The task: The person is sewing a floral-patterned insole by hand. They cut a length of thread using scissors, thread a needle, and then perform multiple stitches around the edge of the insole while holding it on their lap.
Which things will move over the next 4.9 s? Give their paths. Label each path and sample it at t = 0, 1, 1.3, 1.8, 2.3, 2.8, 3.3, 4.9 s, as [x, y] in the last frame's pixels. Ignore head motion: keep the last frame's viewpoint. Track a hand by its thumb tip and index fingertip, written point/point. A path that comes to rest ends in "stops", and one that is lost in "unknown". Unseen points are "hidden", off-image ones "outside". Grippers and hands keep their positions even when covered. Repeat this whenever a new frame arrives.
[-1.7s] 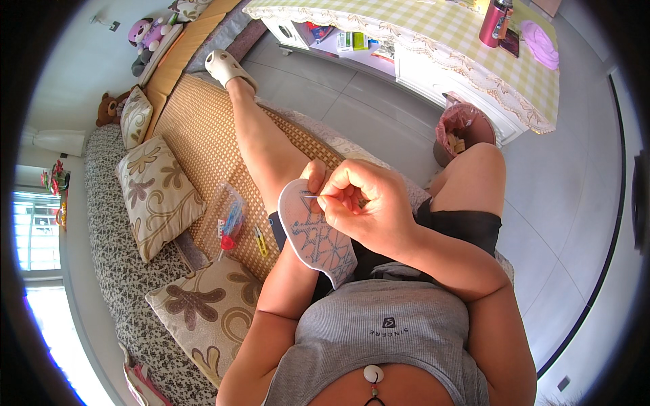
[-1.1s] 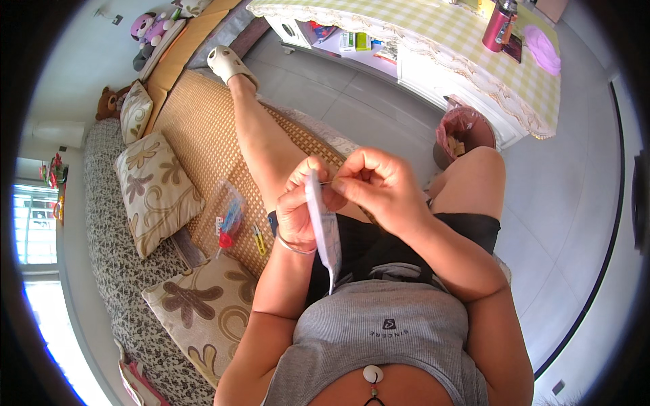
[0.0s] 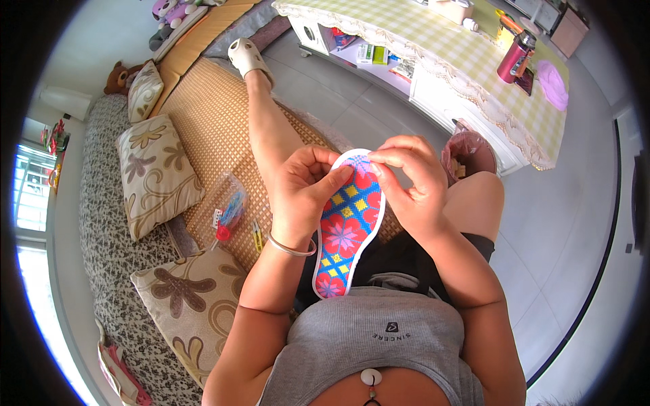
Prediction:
floral-patterned insole: [348, 218] [330, 232] [325, 232] [324, 233] [338, 231] [348, 211] [354, 219] [355, 224]
left hand: [347, 170]/[341, 161] [335, 181]/[350, 182] [337, 183]/[351, 182] [339, 186]/[349, 181] [334, 181]/[341, 173] [331, 165]/[324, 159] [345, 173]/[338, 168] [349, 186]/[340, 184]
right hand: [380, 164]/[380, 155] [354, 193]/[366, 196] [355, 194]/[367, 197] [353, 195]/[365, 198] [354, 189]/[362, 191] [368, 164]/[370, 158] [363, 187]/[361, 176] [366, 192]/[373, 191]

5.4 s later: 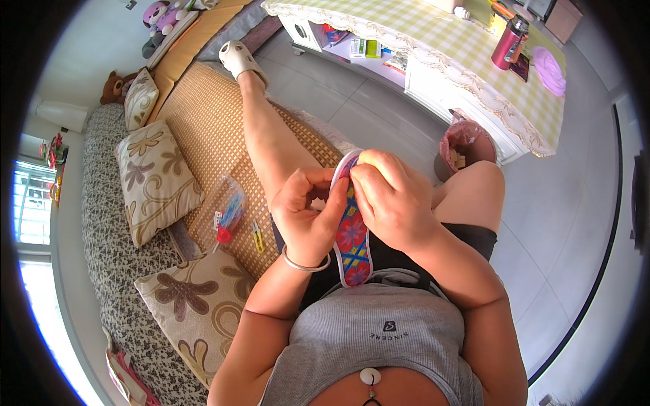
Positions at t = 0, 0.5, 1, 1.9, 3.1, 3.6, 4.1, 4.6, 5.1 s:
floral-patterned insole: [351, 220] [357, 212] [351, 210] [358, 220] [353, 218] [327, 229] [328, 231] [348, 224] [346, 223]
left hand: [340, 179]/[332, 178] [336, 176]/[331, 166] [334, 174]/[329, 167] [343, 187]/[339, 179] [337, 179]/[341, 171] [327, 178]/[332, 181] [328, 178]/[334, 184] [340, 177]/[341, 172] [343, 179]/[340, 174]
right hand: [357, 182]/[360, 170] [374, 163]/[364, 164] [362, 185]/[368, 178] [371, 171]/[360, 177] [381, 171]/[372, 165] [344, 196]/[342, 189] [342, 198]/[341, 189] [366, 184]/[364, 172] [383, 166]/[380, 149]

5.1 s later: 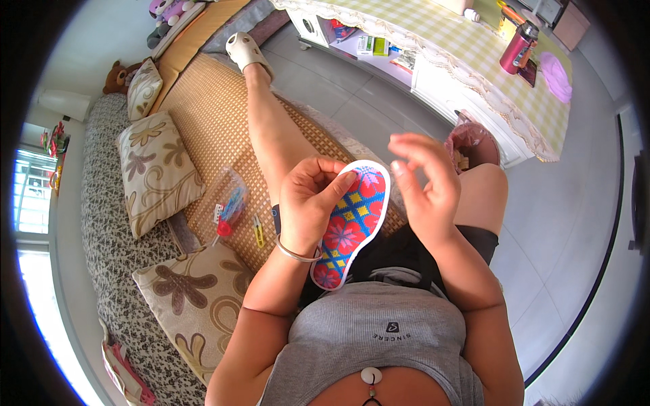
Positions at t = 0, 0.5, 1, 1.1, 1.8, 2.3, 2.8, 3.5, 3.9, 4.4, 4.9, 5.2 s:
floral-patterned insole: [351, 220] [353, 222] [356, 215] [356, 215] [353, 218] [355, 221] [362, 215] [355, 217] [356, 218] [353, 228] [325, 237] [323, 238]
sewing needle with thread: hidden hidden [374, 165] [370, 167] hidden hidden hidden hidden hidden [389, 154] hidden hidden
left hand: [350, 176]/[347, 170] [350, 176]/[343, 172] [343, 171]/[337, 170] [342, 171]/[336, 170] [344, 177]/[337, 175] [350, 185]/[344, 182] [346, 182]/[343, 172] [345, 185]/[343, 176] [348, 190]/[346, 182] [330, 188]/[334, 183] stops
right hand: [391, 164]/[388, 147] [372, 179]/[376, 173] [392, 171]/[388, 169] [384, 174]/[379, 166] [372, 185]/[372, 176] [372, 182]/[370, 171] [375, 176]/[365, 178] [374, 171]/[364, 174] [375, 172]/[366, 177] [385, 166]/[383, 168] [345, 207]/[337, 195] [344, 207]/[336, 195]

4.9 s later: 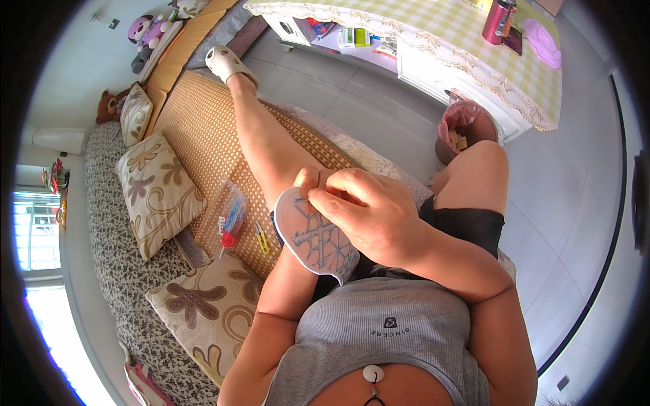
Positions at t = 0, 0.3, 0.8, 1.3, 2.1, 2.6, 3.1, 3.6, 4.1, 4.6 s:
floral-patterned insole: [316, 239] [314, 240] [314, 241] [315, 240] [337, 227] [341, 233] [342, 233] [334, 225] [306, 238] [307, 241]
left hand: [313, 186]/[320, 189] [315, 185]/[322, 188] [315, 186]/[323, 187] [318, 186]/[326, 184] [320, 187]/[322, 180] [339, 188]/[336, 183] [332, 187]/[330, 181] [318, 177]/[316, 174] [302, 181]/[319, 178] [306, 187]/[322, 185]
right hand: [329, 207]/[317, 196] [328, 207]/[316, 197] [329, 209]/[315, 197] [333, 212]/[317, 197] [358, 185]/[347, 176] [361, 186]/[352, 178] [364, 182]/[357, 174] [358, 173]/[353, 170] [327, 192]/[323, 186] [329, 202]/[319, 194]

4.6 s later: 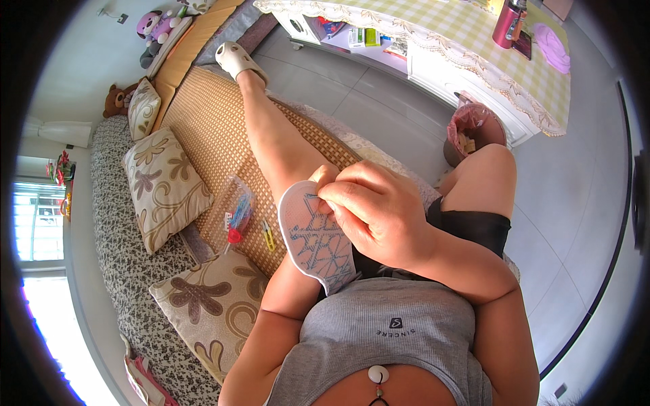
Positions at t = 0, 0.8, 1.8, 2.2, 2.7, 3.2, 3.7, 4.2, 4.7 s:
floral-patterned insole: [316, 240] [322, 236] [340, 208] [341, 211] [341, 215] [342, 215] [346, 216] [315, 225] [315, 230]
sewing needle with thread: [314, 195] [321, 194] hidden hidden hidden hidden hidden [310, 181] hidden
left hand: [316, 185]/[332, 184] [308, 188]/[326, 187] [320, 159]/[317, 158] [323, 163]/[319, 159] [322, 167]/[319, 164] [330, 169]/[323, 163] [328, 169]/[325, 164] [299, 165]/[321, 170] [308, 168]/[327, 172]
right hand: [340, 200]/[330, 193] [344, 198]/[336, 190] [373, 139]/[368, 131] [370, 141]/[364, 134] [366, 154]/[358, 148] [366, 155]/[358, 151] [365, 157]/[359, 153] [331, 176]/[322, 174] [331, 189]/[319, 183]

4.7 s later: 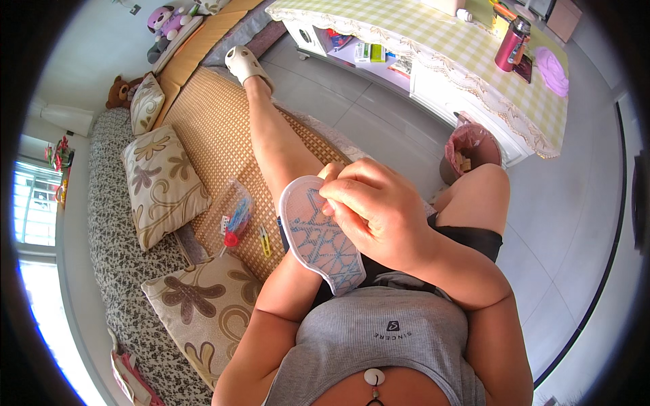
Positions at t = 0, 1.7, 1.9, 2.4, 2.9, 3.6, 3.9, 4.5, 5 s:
floral-patterned insole: [320, 236] [349, 239] [351, 238] [326, 241] [348, 217] [352, 227] stops
left hand: [317, 177]/[334, 183] [352, 191]/[349, 189] [348, 188]/[348, 187] [319, 192]/[335, 199] [333, 173]/[329, 173] [340, 182]/[343, 180] [340, 186]/[344, 184] stops
right hand: [340, 199]/[330, 191] [369, 190]/[363, 186] [371, 192]/[367, 190] [367, 188]/[361, 184] [387, 168]/[387, 163] [385, 185]/[375, 174] [385, 186]/[375, 176] [382, 186]/[379, 184] [386, 185]/[383, 177]

